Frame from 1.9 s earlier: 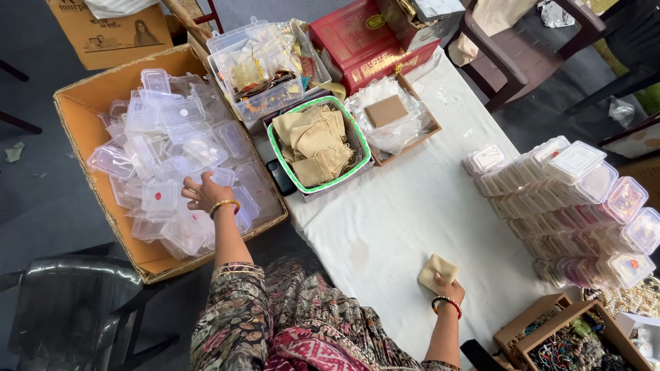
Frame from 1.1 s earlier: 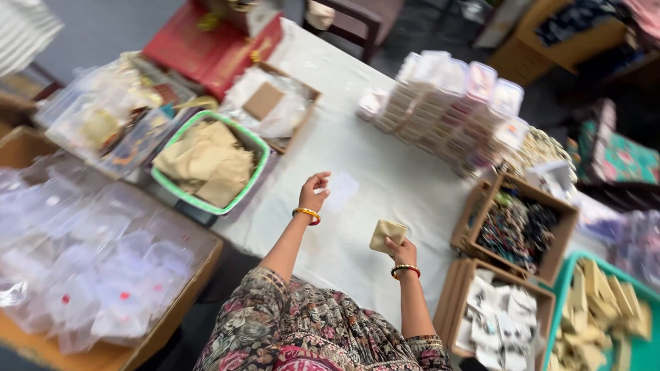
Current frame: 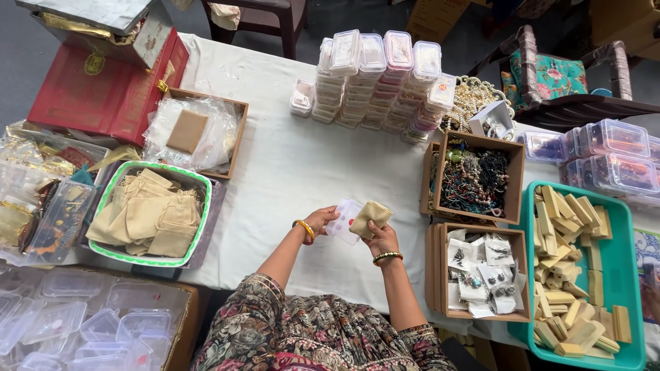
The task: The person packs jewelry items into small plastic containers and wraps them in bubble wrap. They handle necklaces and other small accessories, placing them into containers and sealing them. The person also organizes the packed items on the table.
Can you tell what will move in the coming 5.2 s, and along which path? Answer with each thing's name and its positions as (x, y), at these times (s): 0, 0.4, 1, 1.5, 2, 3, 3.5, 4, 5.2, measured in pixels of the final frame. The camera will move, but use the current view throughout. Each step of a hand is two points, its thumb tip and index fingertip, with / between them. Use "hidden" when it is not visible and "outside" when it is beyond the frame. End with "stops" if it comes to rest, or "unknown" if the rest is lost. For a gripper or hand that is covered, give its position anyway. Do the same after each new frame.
beige cloth pouch: (370, 217) (372, 209) (335, 229) (340, 221) (341, 223) (341, 224) (341, 223) hidden hidden
small clear plastic container with red sticker: (345, 222) (347, 217) (343, 216) (343, 216) (344, 221) (346, 219) (342, 222) (343, 224) (281, 111)
left hand: (340, 212)/(345, 206) (348, 237)/(348, 206) (336, 208)/(337, 205) (331, 216)/(327, 199) (328, 213)/(326, 206) (333, 234)/(343, 216) (321, 222)/(319, 205) (328, 235)/(336, 219) (297, 127)/(270, 114)
right hand: (371, 220)/(370, 214) (374, 210)/(371, 208) (345, 231)/(342, 226) (342, 228)/(346, 215) (345, 226)/(351, 214) (339, 241)/(349, 222) (354, 231)/(362, 213) (347, 239)/(351, 231) (347, 237)/(363, 198)

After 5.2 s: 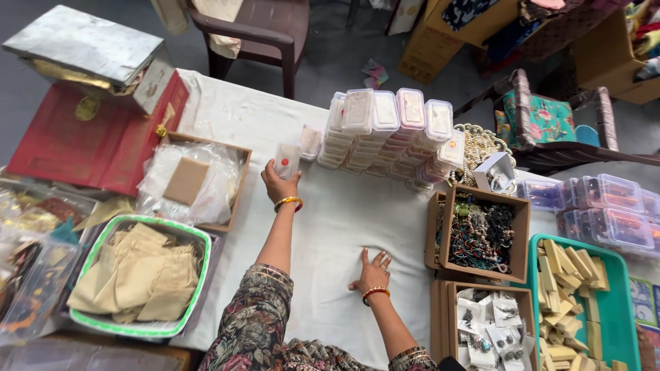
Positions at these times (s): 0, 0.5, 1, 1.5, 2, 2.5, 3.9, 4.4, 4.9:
small clear plastic container with red sticker: (287, 161) (312, 137) (307, 141) stops
twisted brown and white bead necklace: hidden hidden hidden hidden hidden hidden (517, 279) (440, 285) (336, 268)
left hand: (301, 173)/(273, 160) (319, 155)/(299, 135) (297, 179)/(288, 155) (310, 282)/(319, 253) (308, 308)/(318, 278) (312, 315)/(318, 284) (454, 275)/(449, 277) (381, 264)/(383, 267) (293, 272)/(295, 261)
right hand: (349, 290)/(367, 247) (353, 292)/(368, 247) (351, 293)/(368, 248) (356, 291)/(363, 260) (456, 238)/(462, 231) (484, 230)/(492, 225) (630, 290)/(641, 282) (528, 263)/(537, 255) (374, 277)/(374, 269)

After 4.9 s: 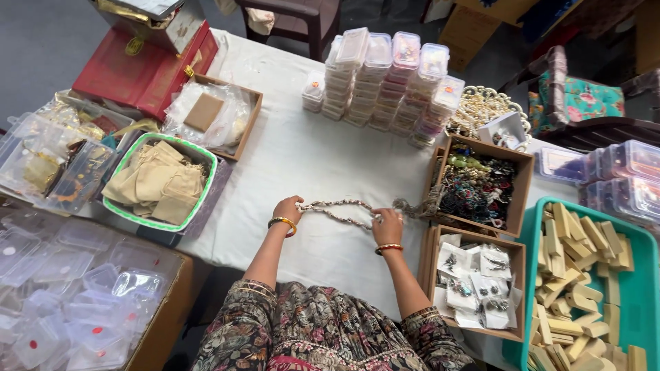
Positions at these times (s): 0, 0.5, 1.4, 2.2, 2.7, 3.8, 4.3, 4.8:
twisted brown and white bead necklace: (338, 210) (349, 219) (332, 200) (350, 211) (336, 206) (330, 205) (338, 207) (338, 200)
left hand: (300, 212)/(303, 202) (302, 219)/(308, 200) (321, 188)/(329, 196) (354, 226)/(354, 223) (325, 183)/(329, 190) (332, 190)/(333, 194) (338, 191)/(330, 186) (341, 187)/(326, 172)
right hand: (374, 219)/(374, 211) (327, 221)/(325, 216) (342, 213)/(341, 203) (351, 209)/(350, 202) (339, 220)/(343, 212) (339, 208)/(339, 199) (338, 203)/(341, 188) (338, 197)/(336, 187)

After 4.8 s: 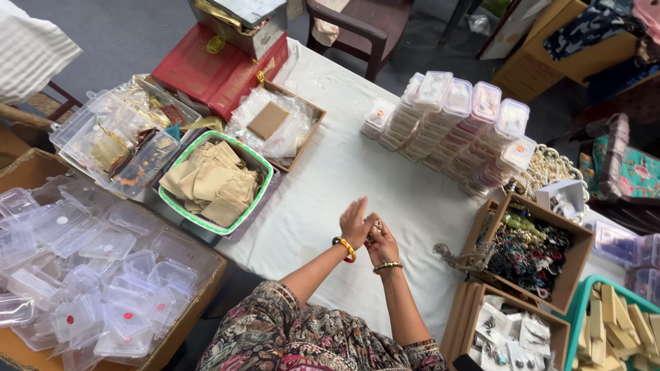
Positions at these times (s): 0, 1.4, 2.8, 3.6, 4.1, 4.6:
twisted brown and white bead necklace: (373, 229) (364, 227) (368, 255) (375, 257) (375, 252) (375, 247)
small clear plastic bag: hidden (277, 112) (345, 236) (368, 247) (365, 239) (361, 234)
left hand: (378, 217)/(365, 198) (284, 126)/(286, 119) (357, 247)/(362, 237) (368, 249)/(371, 247) (370, 246)/(374, 245) (372, 252)/(380, 235)
right hand: (374, 227)/(373, 215) (369, 226)/(369, 214) (372, 255)/(371, 240) (367, 259)/(376, 250) (375, 251)/(381, 247) (377, 251)/(385, 249)

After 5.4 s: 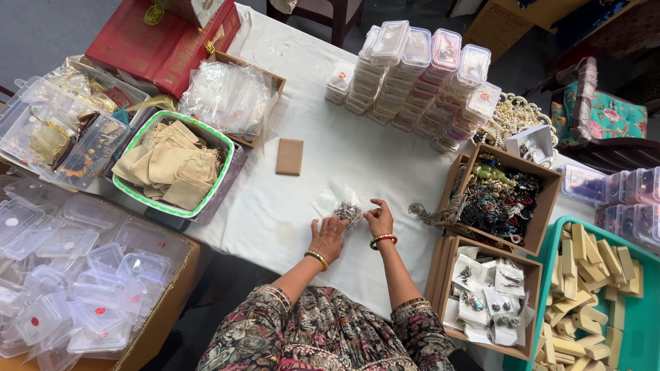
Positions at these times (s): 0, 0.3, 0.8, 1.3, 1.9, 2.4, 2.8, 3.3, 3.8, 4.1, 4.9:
twisted brown and white bead necklace: (348, 212) (353, 219) (364, 205) (360, 210) (341, 215) (346, 220) (353, 218) (344, 221) (344, 220) (340, 216) (342, 210)
small clear plastic bag: (339, 205) (351, 210) (368, 204) (362, 206) (345, 220) (348, 219) (353, 218) (344, 221) (344, 220) (340, 216) (342, 210)
left hand: (338, 242)/(346, 222) (340, 230)/(341, 214) (359, 202)/(364, 197) (356, 193)/(356, 195) (338, 226)/(336, 221) (334, 213)/(331, 202) (341, 226)/(351, 216) (340, 220)/(340, 201) (348, 212)/(340, 209) (343, 206)/(340, 206) (194, 180)/(190, 172)
right hand: (366, 213)/(372, 200) (370, 213)/(368, 197) (391, 198)/(391, 193) (375, 207)/(375, 204) (356, 236)/(357, 230) (360, 219)/(371, 212) (360, 213)/(366, 212) (351, 220)/(352, 213) (346, 224)/(346, 216) (342, 218)/(344, 216) (346, 208)/(346, 199)

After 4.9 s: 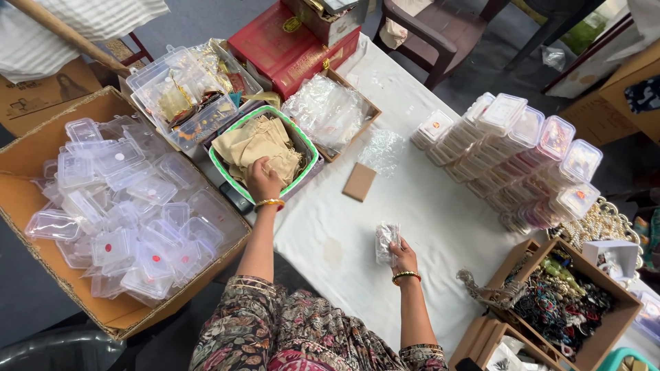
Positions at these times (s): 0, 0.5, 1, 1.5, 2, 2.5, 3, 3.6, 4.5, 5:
twisted brown and white bead necklace: (387, 242) (382, 241) (383, 241) (383, 237) (384, 235) (382, 227) (380, 217) (380, 217) (380, 217) hidden
small clear plastic bag: (387, 242) (382, 241) (382, 240) (382, 236) (383, 234) (381, 225) (379, 215) (379, 215) (379, 215) hidden
large clear plastic box of jewelry: (183, 97) (183, 97) (183, 97) (183, 97) (183, 97) (183, 97) (186, 101) (196, 115) (205, 120) (329, 101)
left hand: (269, 168)/(268, 160) (256, 153)/(250, 140) (258, 146)/(252, 138) (241, 123)/(239, 120) (219, 63)/(226, 57) (227, 90)/(234, 75) (165, 104)/(145, 88) (179, 144)/(164, 131) (182, 153)/(151, 124) (187, 137)/(172, 135)
right hand: (391, 242)/(393, 233) (389, 242)/(390, 235) (392, 246)/(391, 239) (391, 240)/(390, 234) (394, 240)/(395, 237) (403, 247)/(406, 243) (398, 224)/(404, 213) (259, 149)/(256, 140) (232, 133)/(232, 134) (353, 130)/(355, 132)

